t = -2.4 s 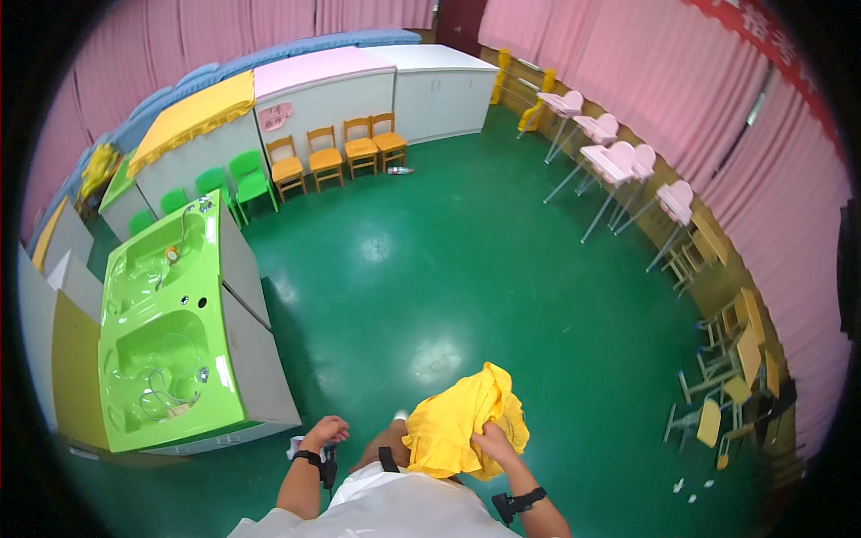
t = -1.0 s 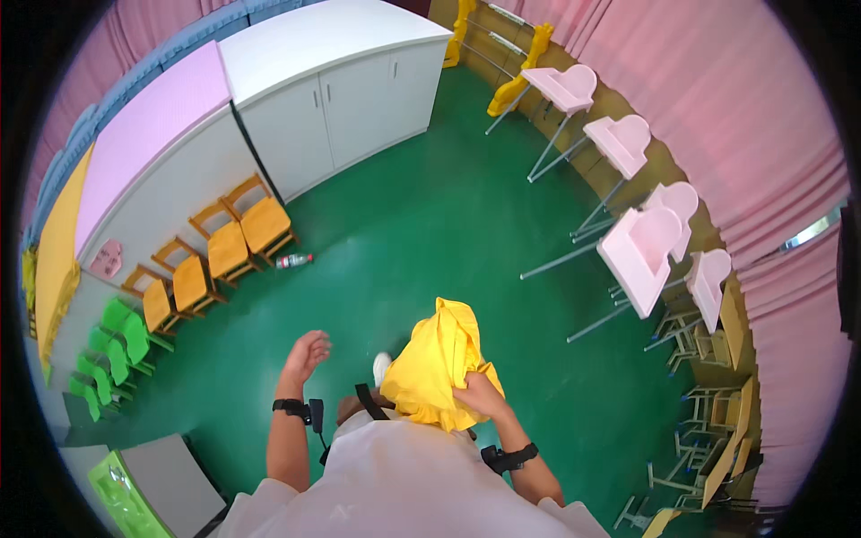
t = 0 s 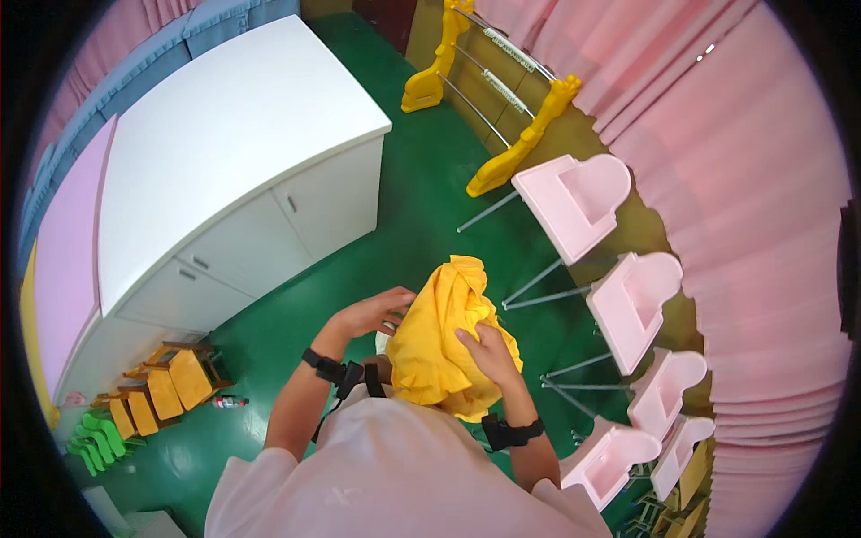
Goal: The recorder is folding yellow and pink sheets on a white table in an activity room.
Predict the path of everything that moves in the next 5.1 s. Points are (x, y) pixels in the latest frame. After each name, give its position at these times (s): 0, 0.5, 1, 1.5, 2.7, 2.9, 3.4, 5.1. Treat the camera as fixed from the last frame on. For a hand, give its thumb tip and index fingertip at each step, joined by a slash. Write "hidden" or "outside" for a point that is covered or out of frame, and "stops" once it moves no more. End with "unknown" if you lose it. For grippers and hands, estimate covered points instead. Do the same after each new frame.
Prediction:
yellow ruffled sheet: (451, 336) (485, 144) (437, 34) (390, 10) (257, 3) (237, 13) (164, 31) hidden
left hand: (411, 294)/(417, 301) (474, 115)/(476, 116) (419, 14)/(416, 14) outside outside (222, 11)/(219, 13) (143, 53)/(137, 59) unknown
right hand: (458, 329)/(474, 341) (491, 113)/(490, 122) (461, 23)/(459, 28) (416, 16)/(410, 16) (285, 5)/(279, 7) (265, 7)/(262, 11) (163, 25)/(160, 32) unknown

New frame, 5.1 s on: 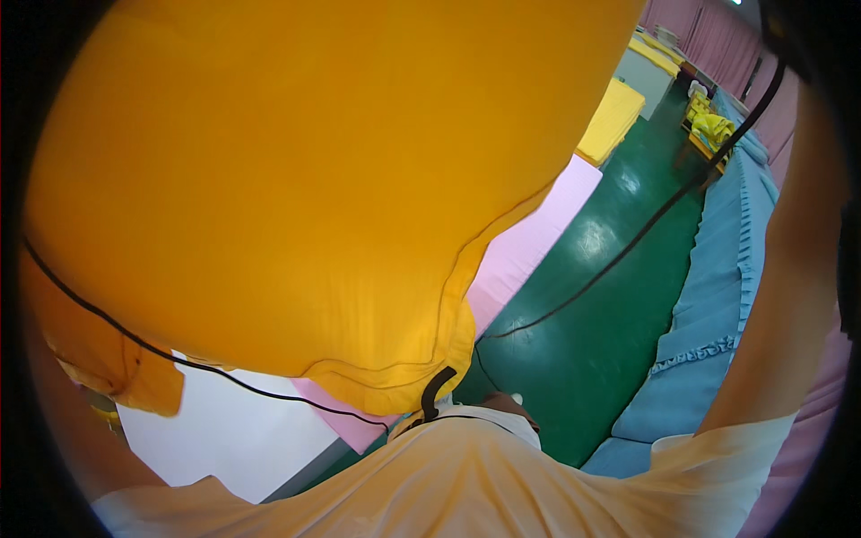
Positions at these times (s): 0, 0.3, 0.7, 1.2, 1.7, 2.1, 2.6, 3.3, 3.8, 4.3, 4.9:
yellow ruffled sheet: hidden (378, 215) (432, 289) (427, 297) (418, 191) (398, 85) (383, 109) (441, 112) (440, 131) (426, 129) (462, 137)

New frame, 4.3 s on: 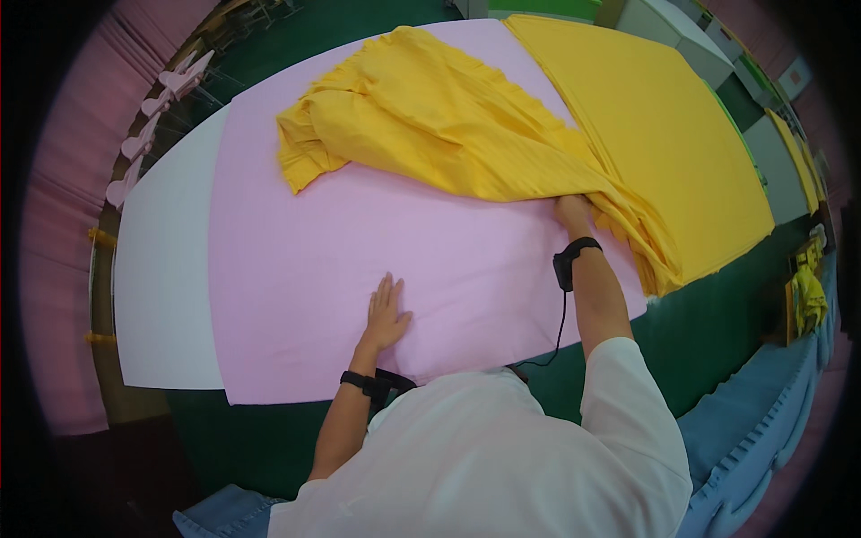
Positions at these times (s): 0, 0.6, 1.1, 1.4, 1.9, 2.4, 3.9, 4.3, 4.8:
yellow ruffled sheet: (451, 132) (462, 179) (482, 202) (462, 222) (403, 258) (429, 248) (421, 260) (387, 272) (415, 262)
left hand: (408, 313)/(398, 279) (408, 313)/(398, 280) (447, 244)/(453, 235) (362, 286)/(358, 274) (294, 382)/(287, 387) (338, 320)/(343, 313) (340, 309)/(348, 311) (242, 362)/(240, 372) (258, 351)/(256, 342)
right hand: (555, 196)/(564, 178) (507, 323)/(519, 325) (504, 373)/(515, 383) (523, 338)/(524, 325) (561, 306)/(586, 283) (626, 298)/(629, 304) (635, 286)/(652, 284) (602, 303)/(615, 291) (611, 293)/(611, 286)

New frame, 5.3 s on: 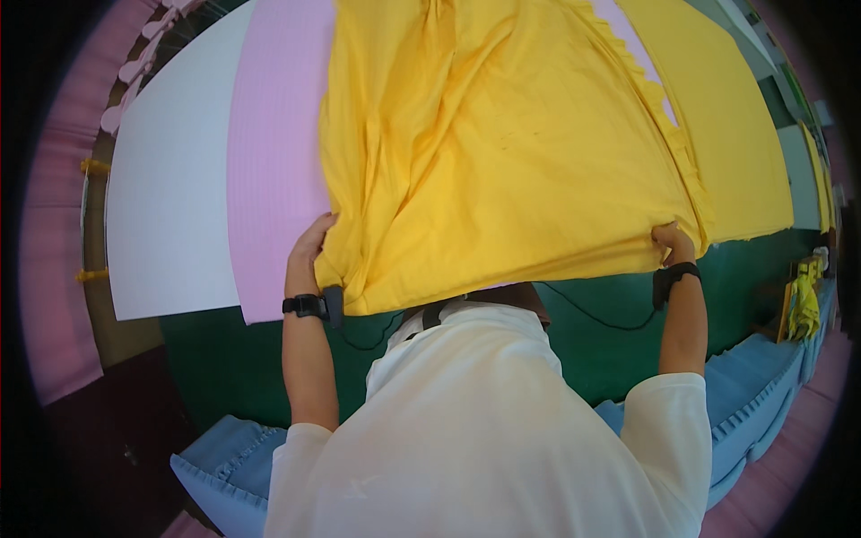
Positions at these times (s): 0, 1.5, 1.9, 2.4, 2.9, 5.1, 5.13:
yellow ruffled sheet: (498, 148) (492, 147) (489, 153) (470, 168) (473, 190) (370, 107) (381, 102)
pink sheet: (276, 155) (276, 155) (276, 155) (276, 155) (289, 196) (194, 281) (202, 280)
left hand: (339, 205)/(350, 204) (255, 302)/(250, 291) (252, 327)/(239, 333) (249, 301)/(243, 303) (256, 317)/(265, 321) (344, 325)/(352, 330) (356, 328)/(363, 334)
right hand: (659, 236)/(679, 220) (657, 229)/(681, 220) (659, 229)/(680, 219) (664, 229)/(680, 215) (666, 237)/(679, 235) (526, 303)/(545, 290) (527, 314)/(550, 302)

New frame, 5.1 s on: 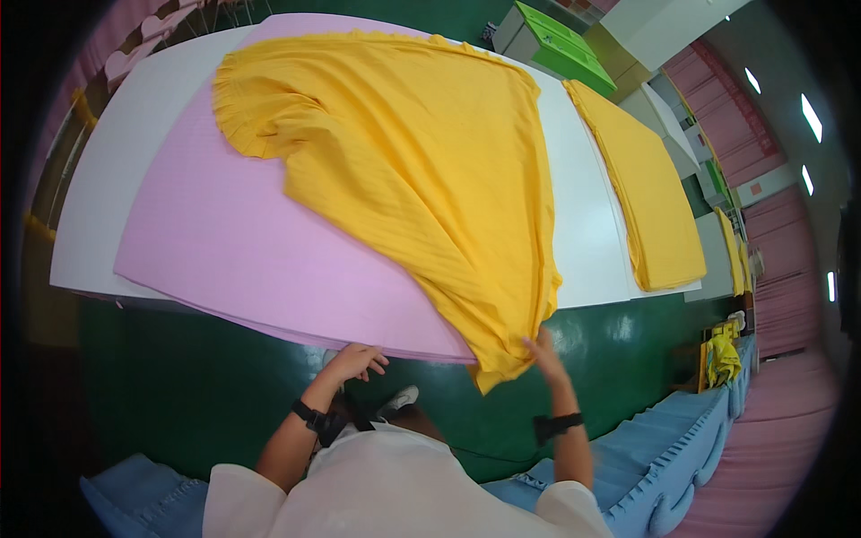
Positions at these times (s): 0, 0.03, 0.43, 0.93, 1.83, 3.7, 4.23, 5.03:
yellow ruffled sheet: (424, 161) (430, 161) (450, 174) (443, 180) (414, 182) (384, 275) (354, 287) (336, 306)
pink sheet: (276, 235) (285, 235) (288, 242) (349, 299) (356, 320) (195, 269) (195, 274) (184, 260)
left hand: (378, 342)/(376, 353) (389, 347)/(386, 358) (262, 308)/(274, 321) (357, 392)/(363, 404) (250, 253)/(259, 241) (209, 363)/(210, 340) (204, 375)/(212, 357) (177, 360)/(183, 352)
right hand: (530, 329)/(537, 323) (526, 341)/(537, 336) (522, 338)/(515, 334) (595, 336)/(590, 338) (572, 372)/(569, 367) (534, 411)/(535, 406) (495, 410)/(497, 398) (432, 429)/(429, 428)

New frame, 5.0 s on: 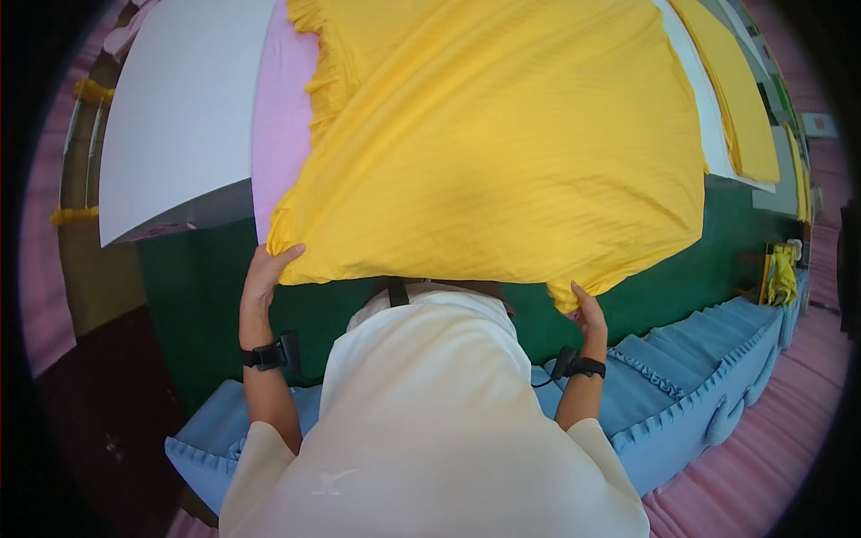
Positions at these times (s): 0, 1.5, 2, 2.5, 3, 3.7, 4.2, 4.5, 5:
yellow ruffled sheet: (491, 141) (588, 118) (616, 124) (623, 107) (608, 90) (581, 95) (594, 103) (588, 103) (595, 113)
pink sheet: (282, 128) (442, 143) (470, 214) (498, 232) outside outside outside outside outside
left hand: (294, 235)/(297, 227) (478, 276)/(480, 273) (414, 91)/(407, 93) (456, 75)/(450, 77) (335, 40)/(332, 43) (284, 61)/(276, 63) (300, 49)/(289, 50) (289, 44)/(279, 45) (286, 43)/(277, 48)
right hand: (576, 280)/(568, 281) (574, 266)/(570, 260) (662, 314)/(664, 316) (666, 313)/(665, 304) (654, 317)/(648, 304) (620, 317)/(622, 307) (641, 322)/(642, 306) (632, 324)/(631, 313) (644, 321)/(653, 309)

